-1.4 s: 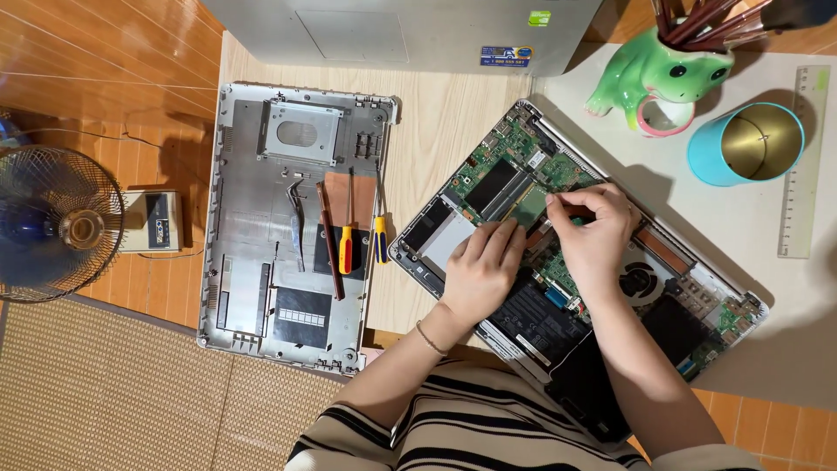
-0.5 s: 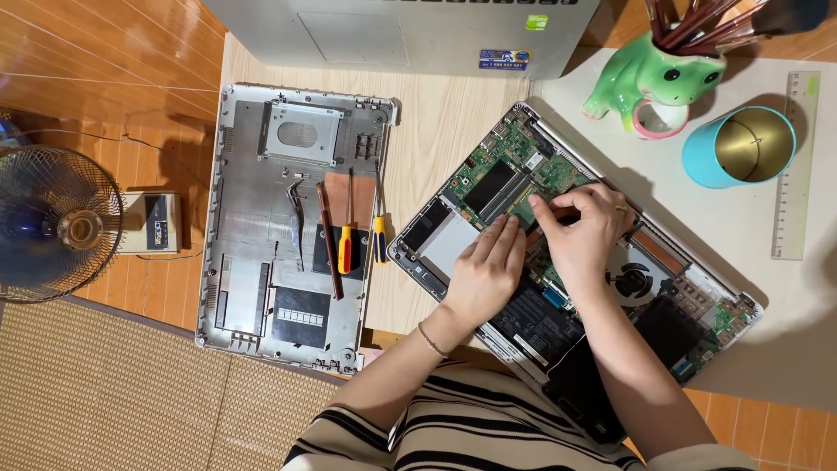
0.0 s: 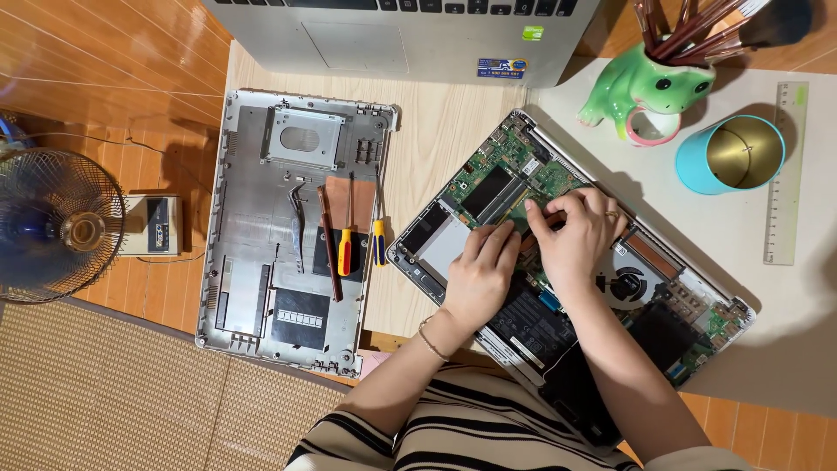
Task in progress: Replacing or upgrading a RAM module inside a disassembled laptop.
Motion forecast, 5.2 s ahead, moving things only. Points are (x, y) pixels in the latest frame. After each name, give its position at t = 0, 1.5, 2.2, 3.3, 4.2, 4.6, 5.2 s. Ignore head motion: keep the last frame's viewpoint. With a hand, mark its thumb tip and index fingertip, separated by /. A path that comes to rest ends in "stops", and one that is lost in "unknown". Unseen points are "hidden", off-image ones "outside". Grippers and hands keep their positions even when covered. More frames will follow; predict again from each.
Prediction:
left hand: (504, 259)/(515, 231) (507, 259)/(513, 235) (505, 258)/(514, 233) (509, 242)/(493, 191) (512, 255)/(503, 220) (511, 256)/(499, 221) (502, 240)/(485, 208)
right hand: (528, 202)/(551, 214) (538, 203)/(552, 219) (536, 201)/(552, 222) (525, 250)/(523, 221) (523, 253)/(512, 216) (521, 254)/(509, 214) (518, 259)/(519, 230)

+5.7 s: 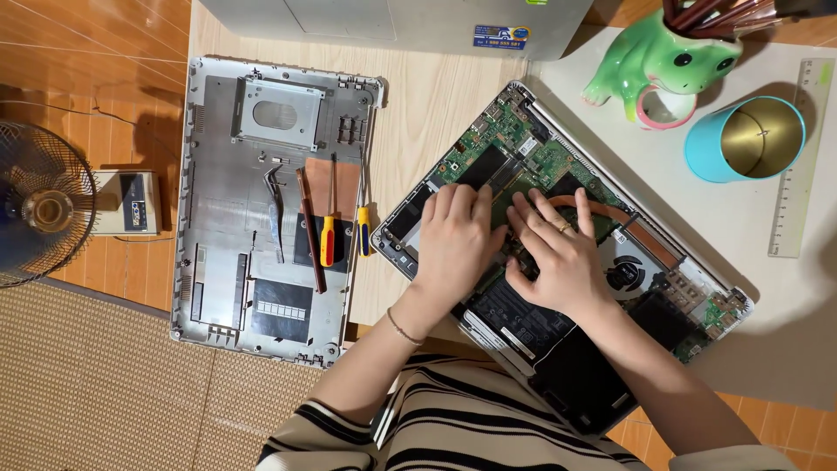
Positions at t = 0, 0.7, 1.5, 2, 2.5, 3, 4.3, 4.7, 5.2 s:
yellow and blue screwdriver: (364, 211) (364, 211) (364, 211) (364, 211) (364, 211) (367, 206) hidden hidden (475, 243)
left hand: (502, 227)/(485, 181) (496, 226)/(486, 198) (502, 222)/(482, 185) (491, 215)/(483, 197) (498, 220)/(488, 194) (369, 210)/(360, 200) (480, 247)/(486, 224) (484, 258)/(491, 231) (470, 260)/(473, 237)
right hand: (512, 256)/(514, 215) (524, 244)/(525, 213) (547, 192)/(514, 167) (556, 203)/(510, 169) (558, 198)/(520, 166) (513, 261)/(511, 231) (518, 263)/(505, 227) (503, 285)/(504, 232) (508, 278)/(505, 230)

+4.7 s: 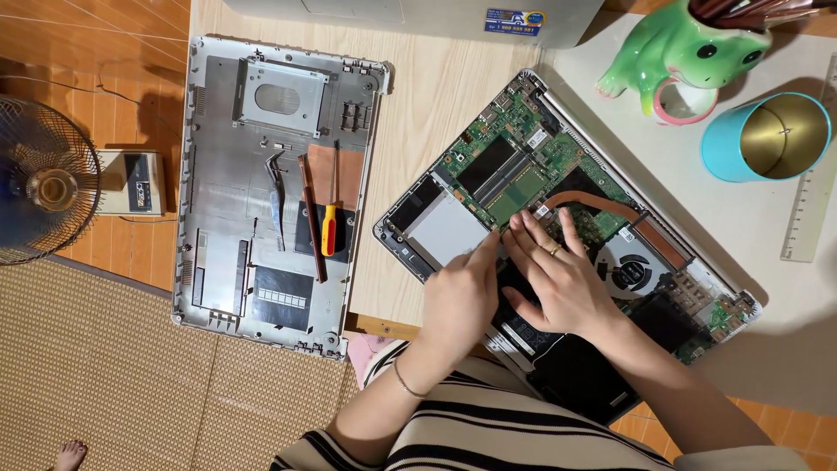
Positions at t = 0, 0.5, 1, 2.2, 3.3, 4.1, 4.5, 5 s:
yellow and blue screwdriver: hidden (479, 248) (450, 236) (428, 232) (410, 250) stops
left hand: (489, 261)/(497, 233) (474, 263)/(478, 240) (445, 247)/(464, 231) (424, 240)/(425, 227) (406, 258)/(413, 242) stops
right hand: (508, 289)/(512, 234) (513, 282)/(512, 231) (508, 280)/(517, 226) (500, 281)/(502, 226) (565, 186)/(526, 172) (561, 188)/(525, 169) stops

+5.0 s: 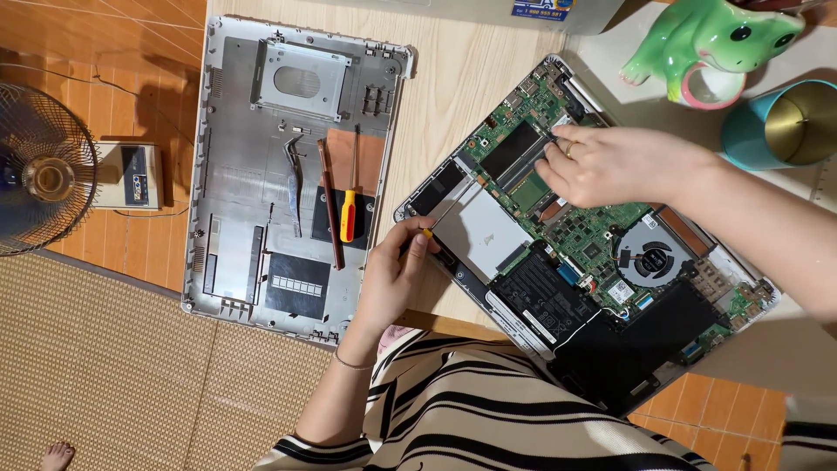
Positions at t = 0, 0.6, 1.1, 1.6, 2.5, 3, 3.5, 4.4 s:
left hand: (425, 237)/(433, 223) (424, 237)/(433, 226) (421, 236)/(432, 225) (423, 236)/(432, 224) (422, 233)/(432, 222) (422, 233)/(432, 222) (428, 236)/(434, 224) (445, 234)/(447, 216)
right hand: (577, 169)/(545, 154) (556, 185)/(576, 161) (547, 184)/(581, 169) (549, 179)/(578, 170) (534, 201)/(569, 161) (532, 209)/(561, 173) (530, 205)/(558, 177) (517, 233)/(555, 182)

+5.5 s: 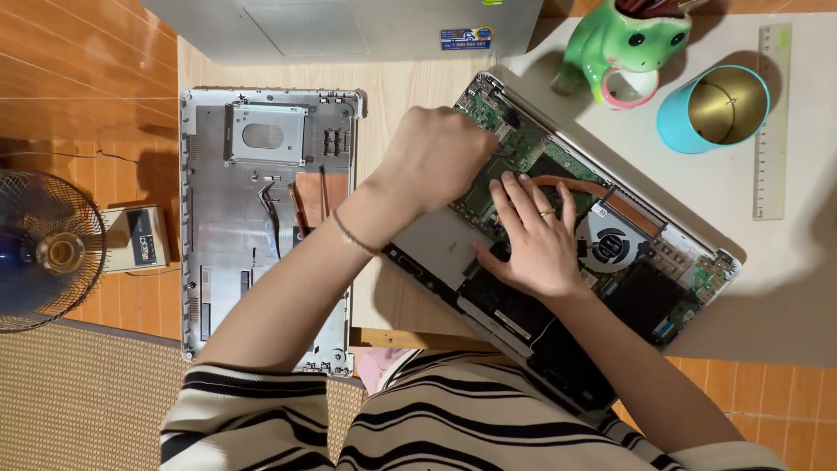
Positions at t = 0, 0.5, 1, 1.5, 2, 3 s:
yellow and blue screwdriver: hidden hidden (438, 171) (416, 248) (406, 257) (408, 262)
left hand: (471, 151)/(469, 153) (511, 127)/(508, 137) (441, 189)/(445, 175) (418, 253)/(416, 242) (408, 260)/(407, 248) (411, 267)/(409, 256)
right hand: (478, 242)/(496, 184) (479, 241)/(496, 184) (485, 232)/(491, 185) (473, 225)/(474, 182) (501, 186)/(480, 161) (487, 189)/(457, 159)

